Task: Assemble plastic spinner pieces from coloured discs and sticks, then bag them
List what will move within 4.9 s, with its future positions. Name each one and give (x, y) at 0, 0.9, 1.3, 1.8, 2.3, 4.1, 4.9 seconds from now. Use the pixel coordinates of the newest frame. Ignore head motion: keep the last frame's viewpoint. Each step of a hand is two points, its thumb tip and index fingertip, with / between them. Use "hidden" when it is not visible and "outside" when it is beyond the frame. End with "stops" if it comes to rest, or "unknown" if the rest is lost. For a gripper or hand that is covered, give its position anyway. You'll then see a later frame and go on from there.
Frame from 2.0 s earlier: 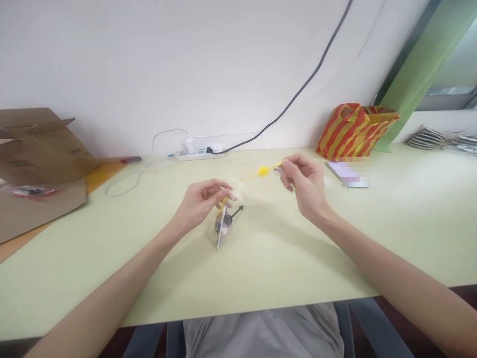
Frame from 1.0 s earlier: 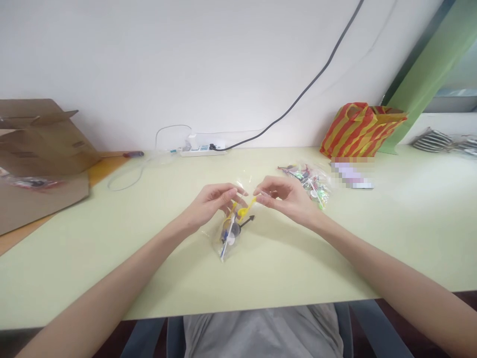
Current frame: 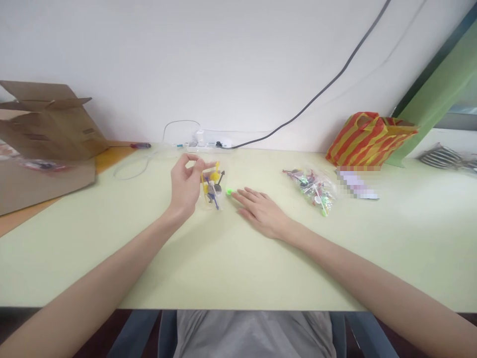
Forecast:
clear plastic bag for spinners: (213, 188) (232, 219) (230, 232) (225, 231) (224, 231) (218, 226) (225, 230)
yellow plastic spinner: (215, 176) (241, 211) (241, 226) (234, 228) (234, 229) (223, 223) (227, 229)
green plastic spinner: (230, 193) (279, 174) (254, 204) (255, 203) (253, 207) (265, 187) (247, 207)
left hand: (208, 158)/(202, 164) (239, 182)/(238, 191) (246, 194)/(245, 206) (249, 197)/(243, 211) (250, 198)/(244, 211) (253, 202)/(245, 213) (252, 199)/(252, 212)
right hand: (242, 211)/(234, 195) (289, 168)/(289, 170) (260, 192)/(268, 190) (263, 190)/(268, 192) (260, 194)/(263, 197) (281, 174)/(278, 176) (259, 199)/(257, 200)

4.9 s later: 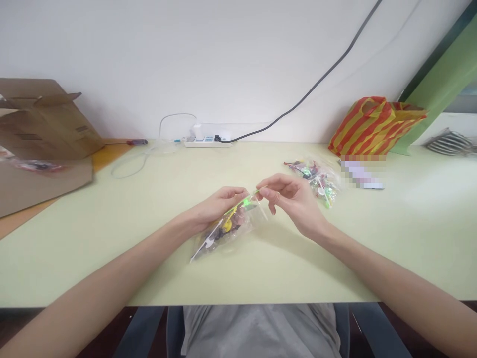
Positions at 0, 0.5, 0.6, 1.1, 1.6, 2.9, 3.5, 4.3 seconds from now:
clear plastic bag for spinners: (225, 226) (227, 212) (229, 204) (257, 197) (248, 189) (258, 186) (251, 182) (253, 185)
yellow plastic spinner: (227, 225) (230, 208) (230, 201) hidden hidden hidden hidden hidden
green plastic spinner: (247, 202) (232, 194) (233, 189) (255, 186) (250, 181) (251, 184) (239, 176) (245, 175)
left hand: (252, 193)/(253, 207) (240, 173)/(235, 187) (235, 169)/(230, 179) (265, 223)/(265, 194) (263, 213)/(254, 188) (244, 184)/(245, 177) (255, 204)/(252, 192) (261, 212)/(255, 172)
right hand: (260, 193)/(257, 194) (268, 192)/(245, 200) (263, 193)/(252, 196) (284, 174)/(283, 173) (282, 172)/(282, 157) (290, 167)/(272, 163) (264, 182)/(262, 179) (268, 183)/(266, 191)

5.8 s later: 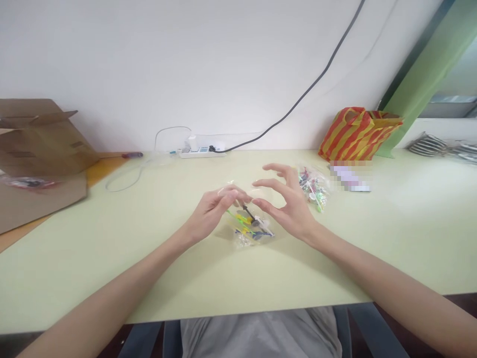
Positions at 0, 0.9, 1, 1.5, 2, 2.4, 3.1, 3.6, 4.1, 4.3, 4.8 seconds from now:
clear plastic bag for spinners: (249, 222) (250, 228) (252, 229) (249, 228) (262, 234) (251, 229) (249, 234) (234, 270) (301, 168) (309, 176) (305, 176)
green plastic spinner: (241, 218) (245, 219) (247, 220) (242, 218) (253, 226) (245, 217) (243, 221) (236, 250) hidden hidden hidden
left hand: (239, 194)/(253, 204) (241, 194)/(233, 164) (245, 202)/(243, 179) (243, 201)/(241, 201) (252, 209)/(244, 180) (249, 198)/(251, 205) (246, 199)/(239, 205) (253, 221)/(230, 218) (235, 188)/(232, 186) (235, 191)/(233, 186) (238, 194)/(237, 193)
right hand: (255, 200)/(254, 188) (257, 198)/(258, 200) (257, 197)/(260, 202) (263, 184)/(255, 185) (268, 187)/(263, 181) (267, 195)/(260, 201) (257, 202)/(262, 205) (260, 246)/(265, 245) (315, 153)/(317, 153) (322, 159)/(326, 155) (337, 155)/(332, 146)

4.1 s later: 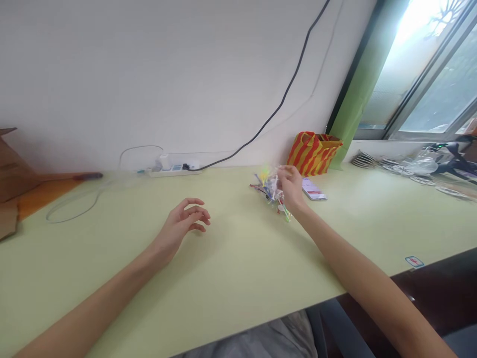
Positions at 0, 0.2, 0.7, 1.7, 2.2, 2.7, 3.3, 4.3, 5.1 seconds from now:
clear plastic bag for spinners: (268, 185) (278, 191) (274, 190) stops
clear plastic bag for spinners: hidden hidden hidden (286, 208) (286, 208) (286, 208) (286, 208) (297, 217) (216, 213)
bunch of coloured plastic spinners: hidden hidden hidden hidden hidden hidden hidden (297, 219) (217, 213)
left hand: (206, 209)/(204, 206) (207, 211)/(205, 206) (209, 214)/(209, 213) (209, 231)/(216, 218) (207, 234)/(216, 220) (215, 235)/(219, 222) (215, 235)/(220, 222) (214, 233)/(219, 220) (219, 232)/(220, 207)
right hand: (278, 172)/(280, 171) (286, 176)/(289, 172) (296, 172)/(292, 165) (223, 234)/(216, 219) (226, 235)/(217, 226) (228, 233)/(217, 226) (268, 178)/(261, 175) (306, 202)/(305, 196) (221, 198)/(215, 208)

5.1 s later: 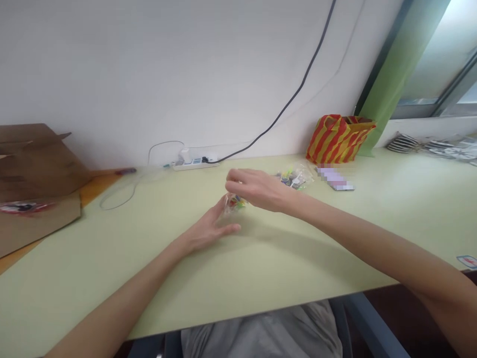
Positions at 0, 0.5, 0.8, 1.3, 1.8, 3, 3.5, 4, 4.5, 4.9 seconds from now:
clear plastic bag for spinners: (236, 202) (234, 208) (236, 203) (233, 202) (228, 203) (168, 199) (173, 200) (180, 202) (160, 209) (160, 209)
bunch of coloured plastic spinners: (236, 202) (230, 204) (235, 203) (235, 201) (237, 202) (244, 209) stops
left hand: (239, 220)/(239, 197) (215, 208)/(233, 198) (217, 212)/(234, 197) (215, 192)/(220, 194) (222, 197)/(226, 199) (161, 193)/(154, 181) (190, 199)/(190, 190) (173, 191)/(164, 189) unknown
right hand: (240, 188)/(235, 197) (258, 206)/(256, 215) (266, 208)/(253, 213) (262, 211)/(244, 210) (261, 215)/(243, 216) (267, 203)/(254, 200) (267, 204)/(255, 201) (266, 204)/(254, 200) (266, 204)/(254, 200) (272, 193)/(259, 187)

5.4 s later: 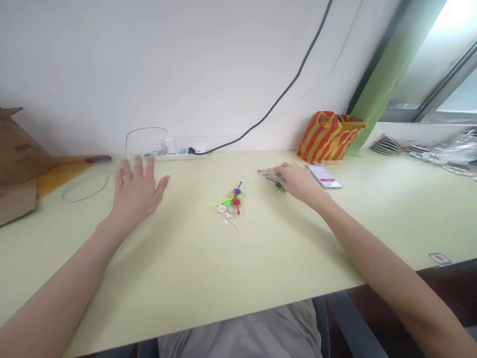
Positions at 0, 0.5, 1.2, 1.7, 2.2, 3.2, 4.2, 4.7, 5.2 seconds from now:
clear plastic bag for spinners: (278, 176) (271, 160) (227, 183) (218, 139) (216, 143) (132, 181) hidden hidden hidden
clear bag of coloured spinners: hidden (277, 184) (277, 184) (277, 184) (277, 184) (277, 184) (279, 171) (257, 181) (217, 185)
left hand: (171, 179)/(155, 158) (192, 186)/(186, 165) (225, 210)/(218, 183) (226, 211)/(223, 189) (204, 188)/(216, 174) (148, 179)/(124, 166) (164, 173)/(164, 159) (221, 199)/(215, 169) (222, 198)/(220, 192)
right hand: (281, 177)/(275, 177) (276, 162)/(271, 151) (233, 154)/(235, 160) (235, 111)/(234, 118) (251, 160)/(238, 155) (285, 170)/(277, 155) (281, 159)/(274, 164) (263, 158)/(253, 160) (199, 168)/(196, 173)

